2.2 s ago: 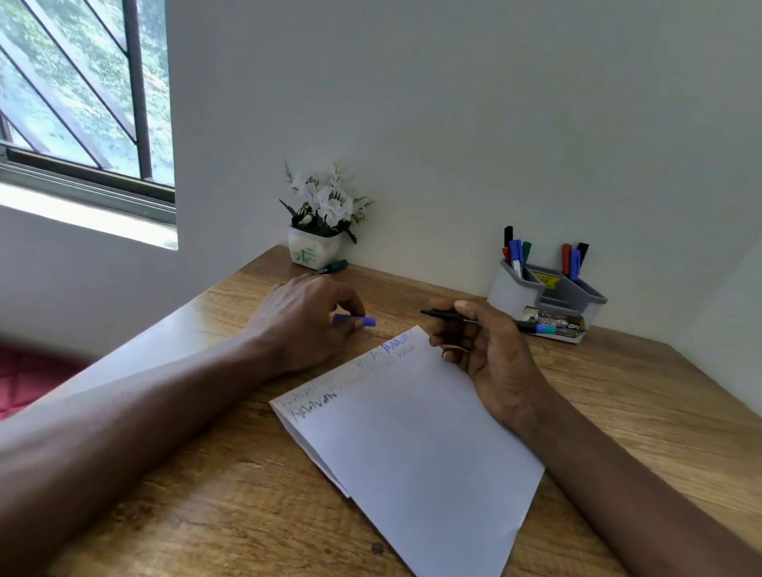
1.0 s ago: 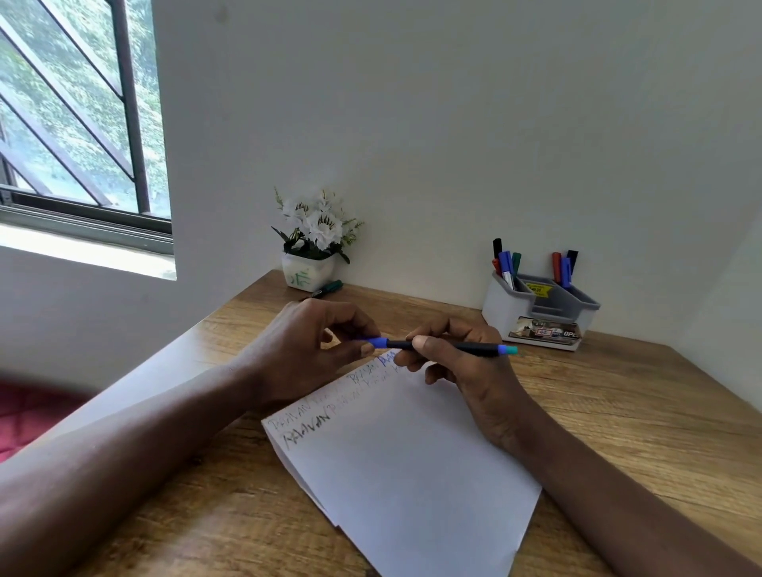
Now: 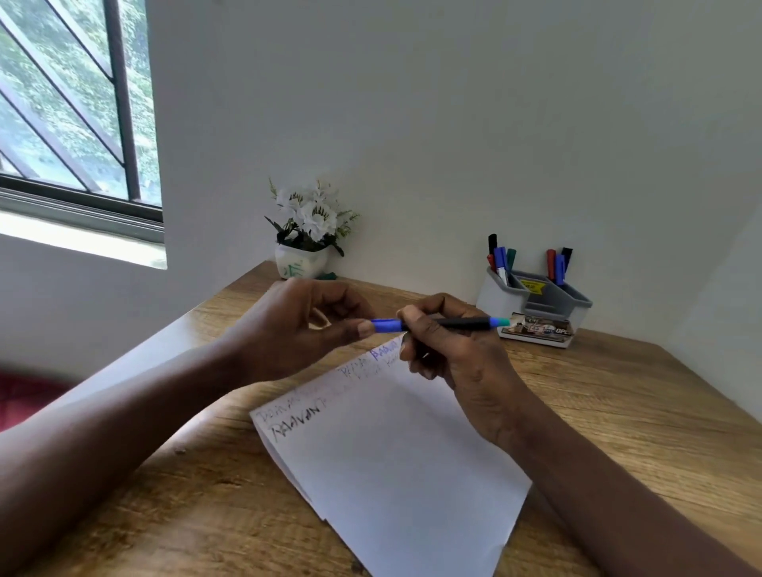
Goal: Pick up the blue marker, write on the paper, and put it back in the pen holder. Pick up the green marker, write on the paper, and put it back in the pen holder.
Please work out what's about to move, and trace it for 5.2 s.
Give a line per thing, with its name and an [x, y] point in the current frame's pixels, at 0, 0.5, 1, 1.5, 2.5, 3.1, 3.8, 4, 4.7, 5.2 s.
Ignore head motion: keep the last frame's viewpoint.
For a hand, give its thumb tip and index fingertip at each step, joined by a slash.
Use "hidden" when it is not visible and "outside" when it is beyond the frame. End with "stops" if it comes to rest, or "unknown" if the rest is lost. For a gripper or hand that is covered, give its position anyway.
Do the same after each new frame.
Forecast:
blue marker with black barrel: [443, 324] [504, 306] [603, 226] [574, 277] stops
blue marker cap: [383, 325] [496, 264] [629, 187] [577, 264] [571, 267] stops
green marker with black barrel: [306, 288] [306, 288] [306, 288] [306, 288] [306, 288] [363, 241] [379, 345] [374, 349] [398, 322] [413, 311]
green marker cap: [326, 276] [326, 276] [326, 276] [326, 276] [326, 276] hidden hidden hidden hidden [321, 310]
left hand: [374, 325]/[371, 322] [358, 348]/[354, 318] [345, 348]/[359, 324] [351, 349]/[362, 320] [361, 351]/[358, 320] [360, 352]/[358, 318] [364, 342]/[377, 332] [368, 346]/[359, 337] [366, 327]/[383, 331] [330, 323]/[329, 308]
right hand: [411, 313]/[403, 321] [501, 287]/[492, 272] [600, 226]/[655, 161] [570, 280]/[581, 249] [333, 267]/[308, 259] [357, 259]/[364, 251] [393, 318]/[400, 339] [387, 319]/[389, 343] [396, 296]/[388, 333] [430, 290]/[400, 307]

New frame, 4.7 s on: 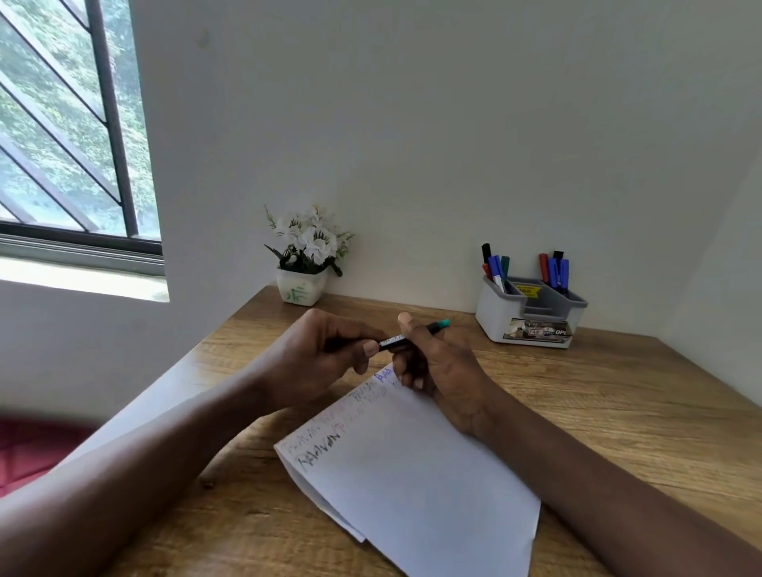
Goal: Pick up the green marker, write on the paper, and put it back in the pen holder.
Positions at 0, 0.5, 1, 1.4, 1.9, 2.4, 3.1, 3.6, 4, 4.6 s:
green marker with black barrel: [405, 339] [418, 327] [448, 331] [447, 342] [448, 334] [445, 336] [449, 335] stops
green marker cap: hidden [327, 332] [329, 354] [332, 360] stops
left hand: [374, 346]/[390, 349] [338, 345]/[335, 330] [372, 352]/[352, 329] [374, 377]/[330, 332] [369, 380]/[321, 333] [370, 380]/[322, 333] [368, 380]/[324, 339] stops
right hand: [400, 314]/[395, 351] [431, 305]/[404, 324] [426, 320]/[400, 318] [406, 351]/[404, 353] [416, 354]/[434, 365] [413, 354]/[426, 364] [416, 353]/[432, 363] stops

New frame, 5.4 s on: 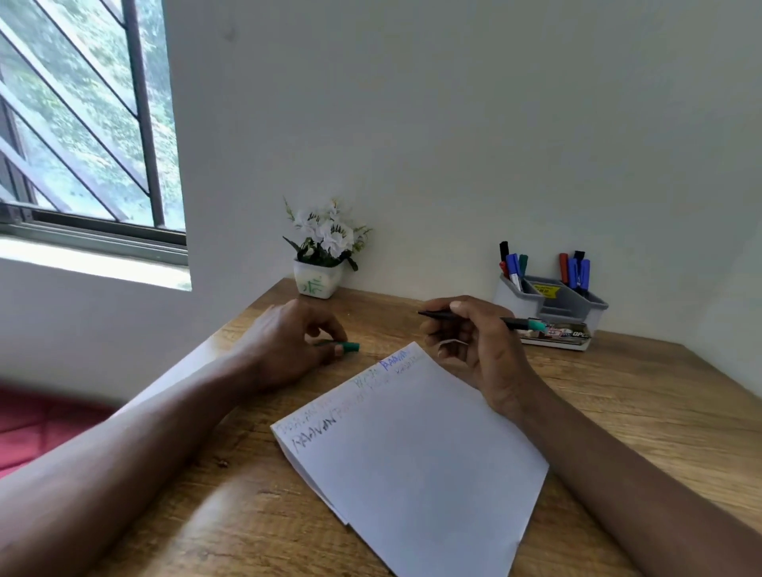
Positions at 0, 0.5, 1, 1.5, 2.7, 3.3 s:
green marker with black barrel: [482, 319] [459, 330] [439, 335] [473, 306] [521, 274] [521, 274]
green marker cap: [346, 347] [372, 328] [386, 340] [428, 290] [519, 261] [519, 261]
left hand: [344, 349]/[346, 340] [366, 336]/[366, 327] [370, 346]/[373, 342] [383, 322]/[377, 305] [371, 336]/[364, 312] [430, 490]/[381, 411]
right hand: [452, 307]/[427, 308] [425, 322]/[412, 324] [401, 331]/[401, 338] [454, 293]/[434, 291] [506, 281]/[510, 232] [463, 455]/[449, 400]

